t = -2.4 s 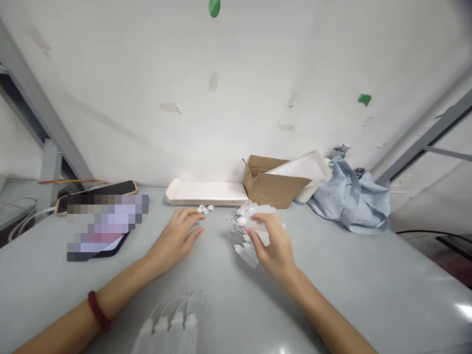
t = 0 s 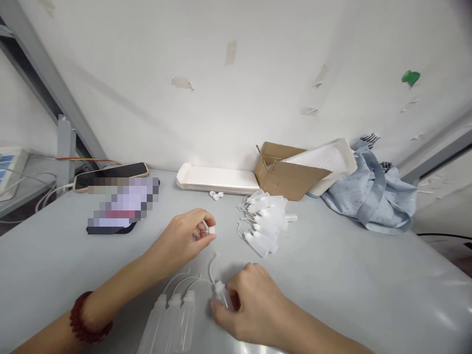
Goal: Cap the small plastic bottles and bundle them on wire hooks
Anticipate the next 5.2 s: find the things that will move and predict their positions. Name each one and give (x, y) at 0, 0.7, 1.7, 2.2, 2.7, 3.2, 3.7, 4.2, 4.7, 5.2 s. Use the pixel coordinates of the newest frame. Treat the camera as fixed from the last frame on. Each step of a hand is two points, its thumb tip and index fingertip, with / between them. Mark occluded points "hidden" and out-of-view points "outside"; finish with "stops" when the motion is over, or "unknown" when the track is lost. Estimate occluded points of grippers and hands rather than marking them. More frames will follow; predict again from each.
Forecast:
small translucent plastic bottle: (224, 298) (236, 249) (238, 249) (240, 247) (236, 245) (238, 241) (236, 246) (234, 247) (234, 237) (267, 222)
small white needle cap: (212, 230) (224, 241) (225, 244) (226, 244) (224, 243) (223, 239) (225, 245) (222, 247) (221, 237) (254, 216)
left hand: (214, 233)/(213, 230) (225, 243)/(229, 239) (227, 248)/(229, 250) (230, 243)/(226, 252) (225, 245)/(229, 250) (225, 233)/(224, 256) (227, 247)/(218, 266) (225, 246)/(217, 267) (221, 237)/(221, 241) (206, 208)/(220, 200)
right hand: (220, 303)/(246, 309) (230, 253)/(225, 265) (238, 233)/(238, 247) (232, 247)/(234, 240) (240, 234)/(245, 258) (238, 244)/(235, 236) (240, 234)/(248, 254) (240, 238)/(238, 252) (243, 228)/(245, 244) (263, 224)/(267, 223)

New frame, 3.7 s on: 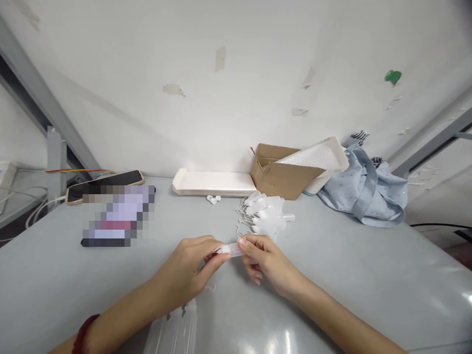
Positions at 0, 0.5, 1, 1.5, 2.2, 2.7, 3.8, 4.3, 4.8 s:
small translucent plastic bottle: (235, 250) (233, 251) (233, 241) (264, 223) hidden hidden hidden hidden hidden
small translucent plastic bottle: (189, 328) (189, 328) (189, 328) (189, 328) (189, 328) (189, 328) (233, 250) (230, 266) (230, 265)
small white needle cap: (224, 250) (221, 252) (220, 241) (251, 219) hidden hidden hidden hidden hidden
small white needle cap: (213, 202) (213, 202) (213, 202) (213, 202) (211, 215) (206, 227) (210, 236) (217, 248) (217, 250)
left hand: (226, 252)/(218, 272) (224, 251)/(217, 272) (220, 242)/(221, 245) (204, 213)/(218, 204) (212, 215)/(217, 214) (206, 229)/(209, 225) (215, 236)/(217, 233) (221, 250)/(224, 247) (225, 246)/(223, 252)
right hand: (239, 237)/(247, 257) (239, 241)/(237, 255) (241, 231)/(244, 247) (261, 225)/(266, 225) (257, 244)/(264, 240) (222, 308)/(218, 299) (231, 264)/(240, 269) (231, 258)/(237, 260) (233, 256)/(237, 260)

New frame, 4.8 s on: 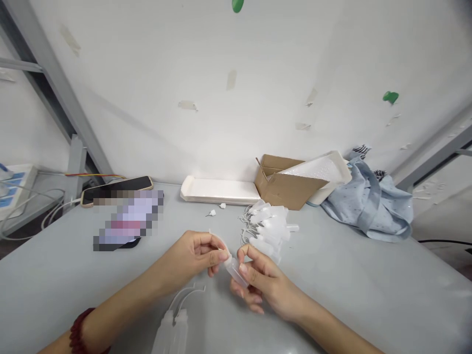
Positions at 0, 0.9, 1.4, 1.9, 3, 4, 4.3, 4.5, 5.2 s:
small translucent plastic bottle: (237, 272) (238, 277) (236, 273) (242, 269) (240, 257) (239, 259) (241, 263) (242, 263) (267, 238)
small white needle cap: (226, 256) (226, 264) (227, 263) (227, 260) (227, 255) (229, 257) (231, 261) (231, 262) (254, 235)
small white needle cap: (212, 212) (212, 212) (212, 212) (212, 212) (212, 212) (212, 212) (212, 212) (212, 212) (202, 219)
left hand: (232, 253)/(229, 259) (230, 267)/(226, 267) (232, 262)/(226, 271) (232, 266)/(232, 268) (231, 248)/(232, 265) (230, 259)/(225, 270) (233, 266)/(221, 279) (232, 265)/(222, 276) (201, 229)/(206, 225)
right hand: (240, 264)/(243, 268) (238, 266)/(243, 270) (234, 271)/(238, 266) (240, 256)/(246, 274) (241, 257)/(236, 256) (244, 250)/(255, 270) (242, 250)/(260, 275) (243, 248)/(253, 277) (261, 234)/(260, 229)

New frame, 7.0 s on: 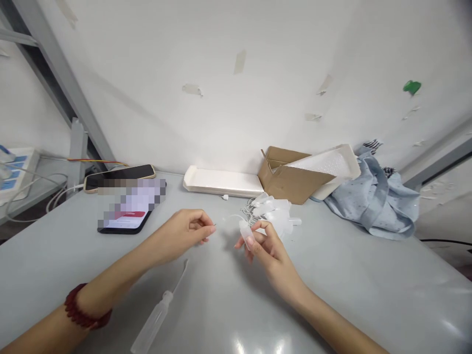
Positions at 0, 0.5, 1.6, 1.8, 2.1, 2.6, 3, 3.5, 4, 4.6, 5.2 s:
small translucent plastic bottle: (247, 235) (239, 248) (236, 255) (235, 253) (237, 261) stops
small white needle cap: (213, 227) (224, 230) (232, 239) (231, 238) (232, 241) (232, 244) (232, 242) (232, 242) (230, 244) stops
left hand: (216, 231)/(212, 236) (224, 220)/(228, 227) (229, 236)/(230, 230) (230, 237)/(230, 230) (228, 240)/(233, 224) (230, 241)/(233, 233) (229, 241)/(234, 225) (231, 241)/(234, 229) (231, 242)/(229, 247) (234, 246)/(230, 252) (234, 249)/(228, 253)
right hand: (248, 236)/(252, 237) (238, 248)/(233, 236) (238, 252)/(234, 254) (239, 252)/(240, 251) (241, 258)/(238, 251) (241, 256)/(239, 251) (242, 257)/(239, 253) (241, 253)/(238, 253) (239, 255)/(238, 253) (239, 252)/(240, 252) (240, 251)/(236, 273)

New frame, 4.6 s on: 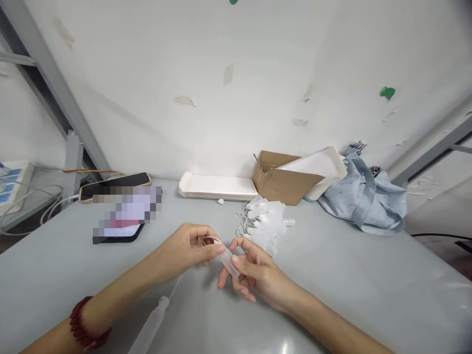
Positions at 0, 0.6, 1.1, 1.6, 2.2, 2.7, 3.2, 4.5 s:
small translucent plastic bottle: (230, 263) (232, 261) (237, 247) (235, 253) (236, 255) (235, 252) (241, 244) (246, 243)
small white needle cap: (221, 248) (220, 248) (223, 242) (224, 252) (224, 253) (226, 250) (231, 244) (236, 233)
small white needle cap: (221, 201) (221, 201) (221, 201) (221, 201) (221, 201) (221, 201) (221, 201) (203, 225)
left hand: (227, 247)/(223, 254) (227, 250)/(222, 254) (226, 238)/(226, 252) (228, 247)/(217, 270) (227, 254)/(222, 267) (228, 246)/(213, 268) (219, 248)/(226, 254) (205, 224)/(206, 224)
right hand: (232, 253)/(233, 253) (233, 251)/(230, 273) (234, 253)/(231, 250) (237, 248)/(234, 262) (236, 241)/(237, 266) (238, 243)/(244, 265) (247, 229)/(251, 253) (244, 247)/(233, 243)

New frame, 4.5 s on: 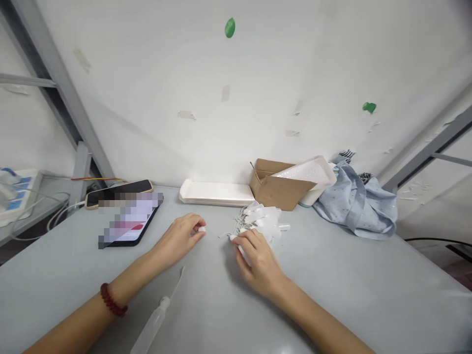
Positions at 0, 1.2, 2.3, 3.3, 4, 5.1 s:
small translucent plastic bottle: (151, 327) (219, 249) (227, 250) (234, 241) (231, 244) (231, 252)
small white needle cap: (202, 229) (199, 217) (220, 237) (211, 233) (217, 243) (222, 247)
left hand: (204, 228)/(205, 229) (205, 220)/(207, 217) (224, 235)/(225, 241) (215, 233)/(220, 236) (222, 246)/(223, 220) (223, 252)/(224, 256)
right hand: (240, 250)/(230, 246) (211, 266)/(213, 234) (229, 260)/(226, 231) (234, 249)/(229, 231) (236, 252)/(220, 238) (232, 250)/(222, 241)

